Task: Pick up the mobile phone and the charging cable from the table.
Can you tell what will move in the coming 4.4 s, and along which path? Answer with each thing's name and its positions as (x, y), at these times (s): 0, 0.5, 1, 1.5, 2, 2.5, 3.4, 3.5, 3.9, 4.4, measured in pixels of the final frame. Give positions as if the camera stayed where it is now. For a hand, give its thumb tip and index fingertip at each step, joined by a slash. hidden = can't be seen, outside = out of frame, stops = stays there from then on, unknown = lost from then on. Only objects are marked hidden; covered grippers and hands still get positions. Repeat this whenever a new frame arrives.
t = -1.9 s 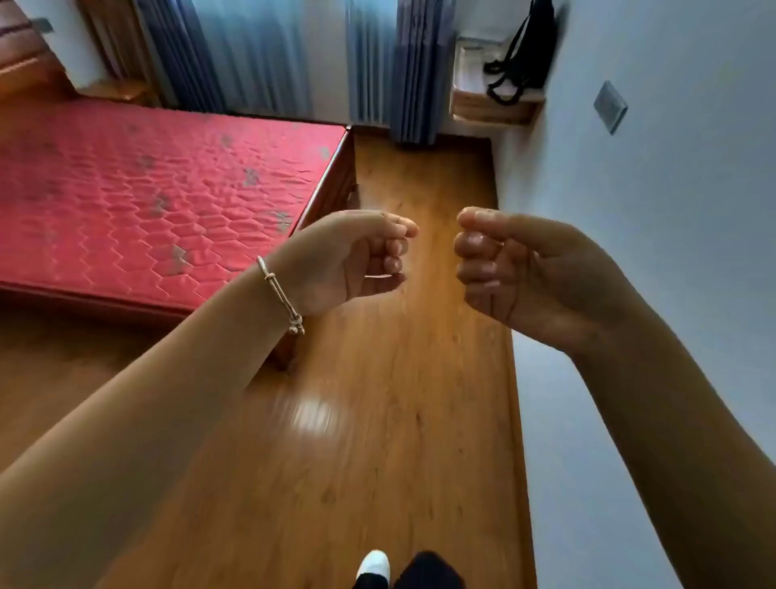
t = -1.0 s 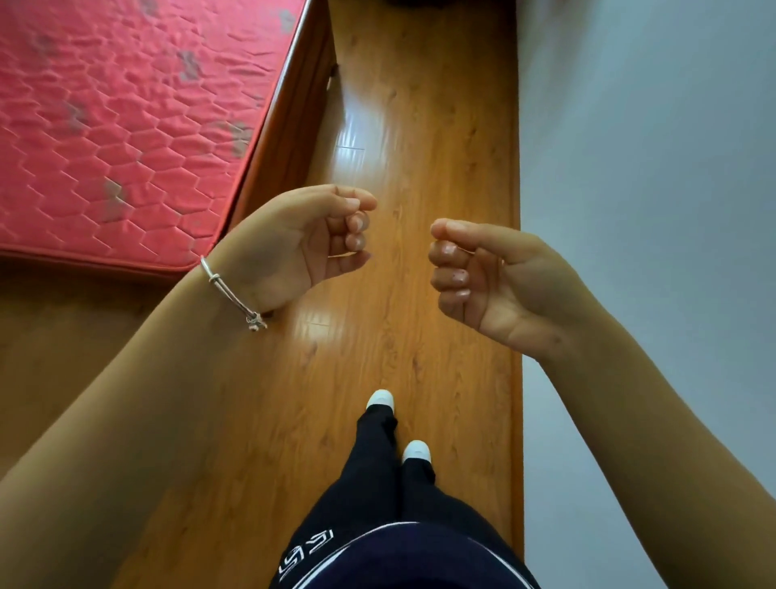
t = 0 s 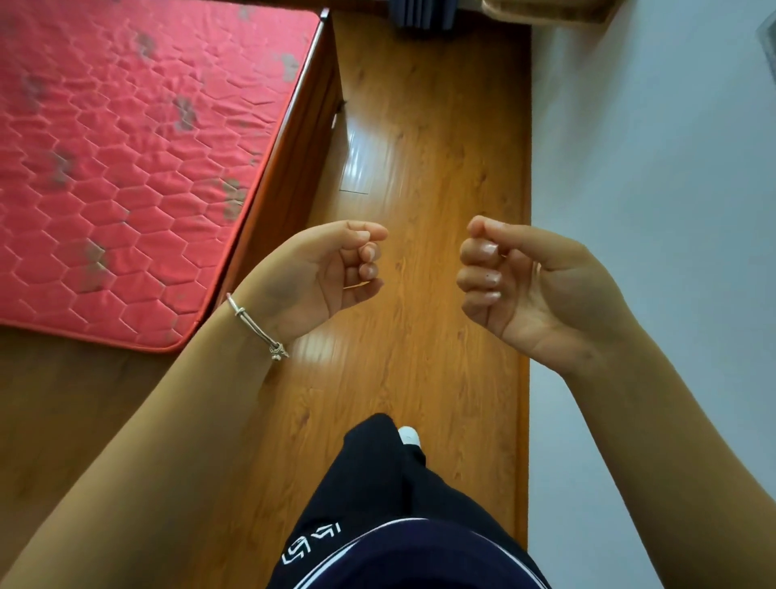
left hand: (370, 237)/(388, 233) (338, 107)/(352, 98) (399, 27)/(410, 19) outside outside outside outside outside outside outside
right hand: (480, 229)/(477, 234) (421, 68)/(416, 67) outside outside outside outside outside outside outside outside

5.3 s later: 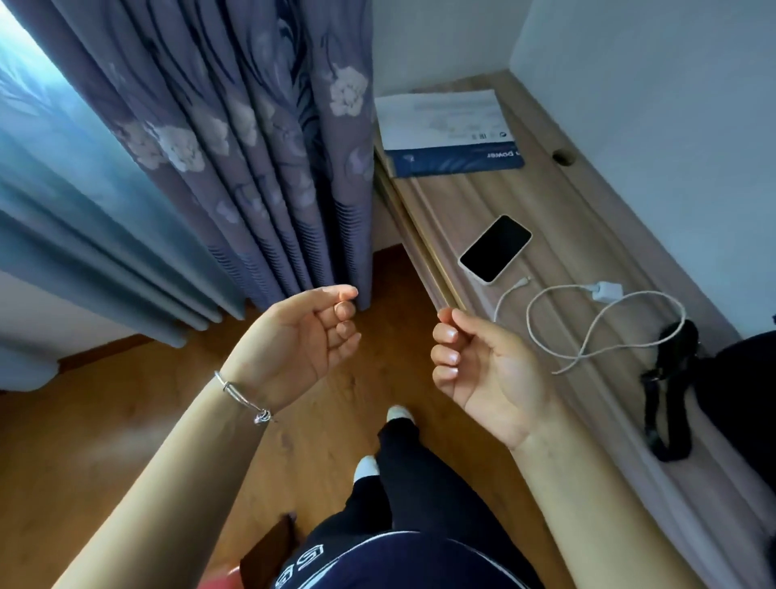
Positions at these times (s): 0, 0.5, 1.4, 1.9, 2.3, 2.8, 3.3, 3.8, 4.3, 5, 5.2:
smartphone in a pale case: (495, 249) (495, 249) (495, 249) (495, 249) (499, 248) (499, 253) (498, 253) (498, 253) (496, 254) (504, 244) (527, 237)
white charging cable with plug: (588, 328) (588, 328) (588, 328) (574, 334) (557, 323) (553, 312) (547, 315) (547, 315) (542, 310) (568, 305) (585, 297)
left hand: (341, 293)/(358, 290) (426, 177)/(437, 177) (508, 177)/(517, 175) (491, 222)/(495, 220) (505, 223)/(504, 221) (497, 235)/(505, 229) (490, 238)/(503, 238) (491, 238)/(502, 238) (487, 239)/(499, 237) (500, 229)/(510, 229) (525, 220)/(535, 223)
right hand: (450, 316)/(437, 318) (531, 217)/(526, 215) (598, 308)/(600, 305) (585, 338)/(601, 356) (570, 344)/(575, 337) (485, 301)/(566, 322) (515, 313)/(547, 322) (533, 322)/(538, 327) (515, 325)/(527, 328) (553, 302)/(544, 302) (581, 291)/(573, 282)

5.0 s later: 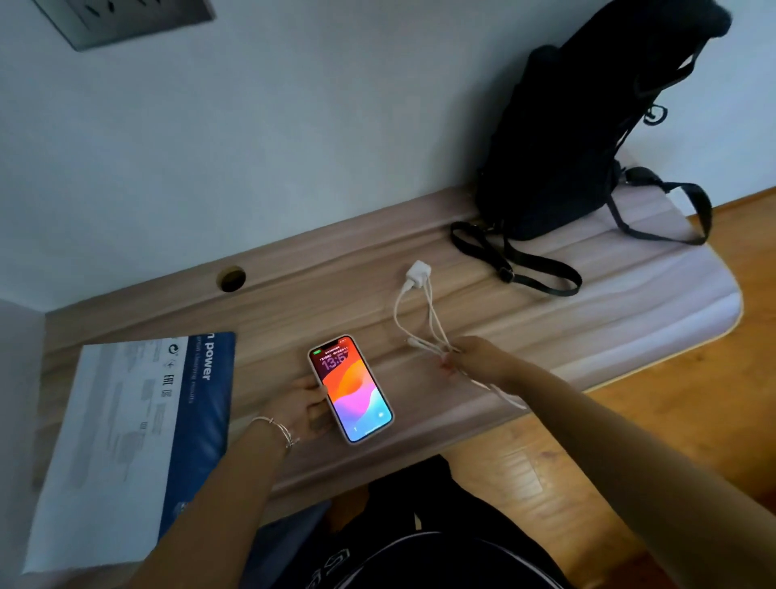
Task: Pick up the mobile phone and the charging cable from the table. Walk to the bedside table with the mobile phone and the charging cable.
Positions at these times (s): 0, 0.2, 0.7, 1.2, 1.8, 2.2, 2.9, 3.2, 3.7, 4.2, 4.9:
smartphone in a pale case: (350, 389) (352, 365) (399, 335) (563, 374) outside outside outside outside outside outside outside
white charging cable with plug: (444, 341) (456, 337) (547, 313) (758, 443) outside outside outside outside outside outside outside
left hand: (330, 390)/(333, 380) (330, 365)/(337, 353) (377, 321)/(387, 313) (543, 348)/(563, 345) outside outside outside outside outside outside outside
right hand: (441, 358)/(438, 366) (447, 338)/(439, 347) (540, 303)/(528, 308) (750, 424)/(737, 425) outside outside outside outside outside outside outside

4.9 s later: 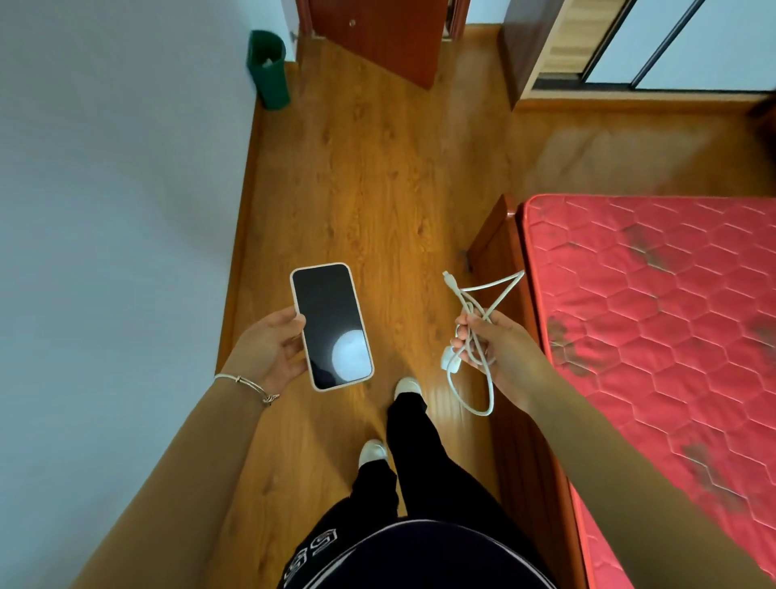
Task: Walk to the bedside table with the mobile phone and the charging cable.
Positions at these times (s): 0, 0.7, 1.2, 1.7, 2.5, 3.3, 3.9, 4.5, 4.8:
smartphone in a pale case: (332, 327) (371, 212) (364, 111) (385, 53) outside outside outside outside outside
white charging cable with plug: (472, 333) (498, 204) (469, 106) (479, 58) (531, 3) outside outside outside outside
left hand: (305, 316)/(306, 305) (346, 193)/(344, 200) (345, 95)/(349, 100) (370, 43)/(376, 39) outside outside outside outside outside
right hand: (465, 316)/(454, 322) (490, 192)/(483, 194) (465, 100)/(457, 97) (476, 53)/(471, 50) (529, 4)/outside outside outside outside outside

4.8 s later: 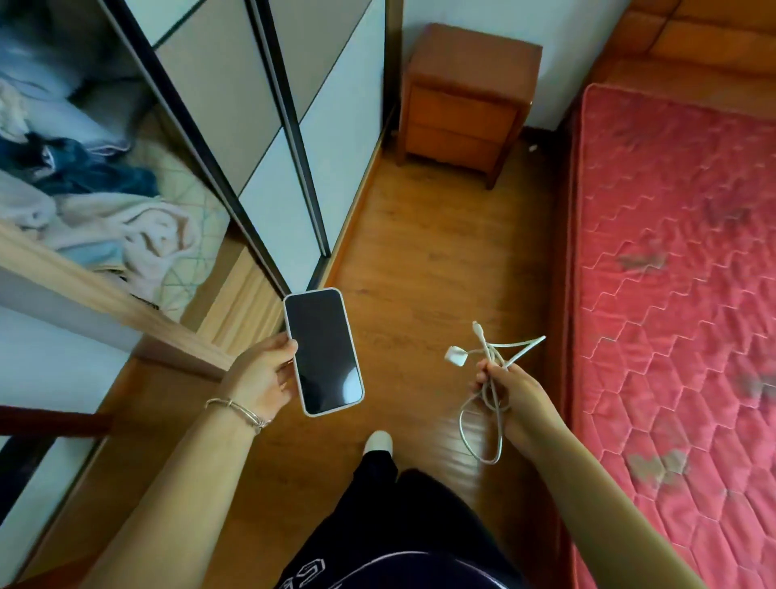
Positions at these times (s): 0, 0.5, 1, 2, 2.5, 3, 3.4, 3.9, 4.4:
smartphone in a pale case: (324, 352) (361, 280) (412, 196) (408, 82) (444, 51) (466, 22) outside outside outside
white charging cable with plug: (490, 378) (496, 314) (535, 228) (516, 116) (534, 82) (547, 51) (544, 24) outside outside
left hand: (297, 343)/(304, 328) (340, 266)/(346, 260) (395, 180)/(397, 180) (393, 67)/(397, 70) (432, 37)/(435, 41) (453, 10)/(458, 11) outside outside outside
right hand: (485, 364)/(475, 367) (495, 302)/(486, 302) (532, 219)/(525, 216) (516, 110)/(510, 105) (533, 78)/(527, 74) (546, 48)/(540, 43) (542, 24)/(537, 18) outside outside

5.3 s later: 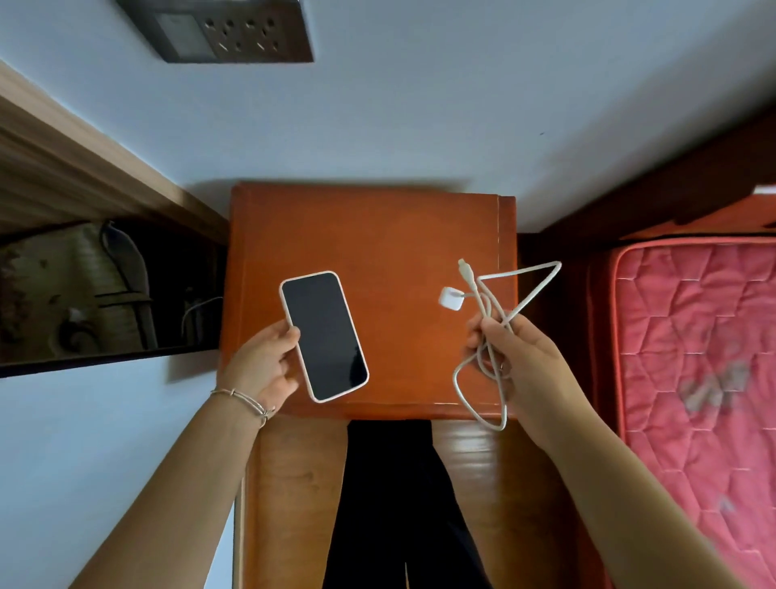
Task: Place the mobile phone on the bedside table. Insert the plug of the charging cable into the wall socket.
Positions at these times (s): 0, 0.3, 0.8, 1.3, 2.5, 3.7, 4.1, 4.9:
smartphone in a pale case: (324, 336) (331, 315) (343, 315) (335, 324) stops
white charging cable with plug: (491, 329) (455, 294) (441, 287) (446, 300) (449, 321) (450, 328) (481, 309) (412, 215)
left hand: (296, 329)/(304, 314) (310, 316)/(318, 301) (325, 316)/(329, 303) (317, 325)/(321, 311) (312, 330)/(309, 321) (290, 308)/(288, 296) (250, 286)/(257, 274) (218, 104)/(236, 85)
right hand: (483, 320)/(464, 326) (447, 291)/(434, 300) (436, 286)/(422, 296) (439, 304)/(425, 312) (439, 323)/(426, 329) (439, 320)/(424, 330) (457, 295)/(432, 313) (365, 181)/(321, 231)

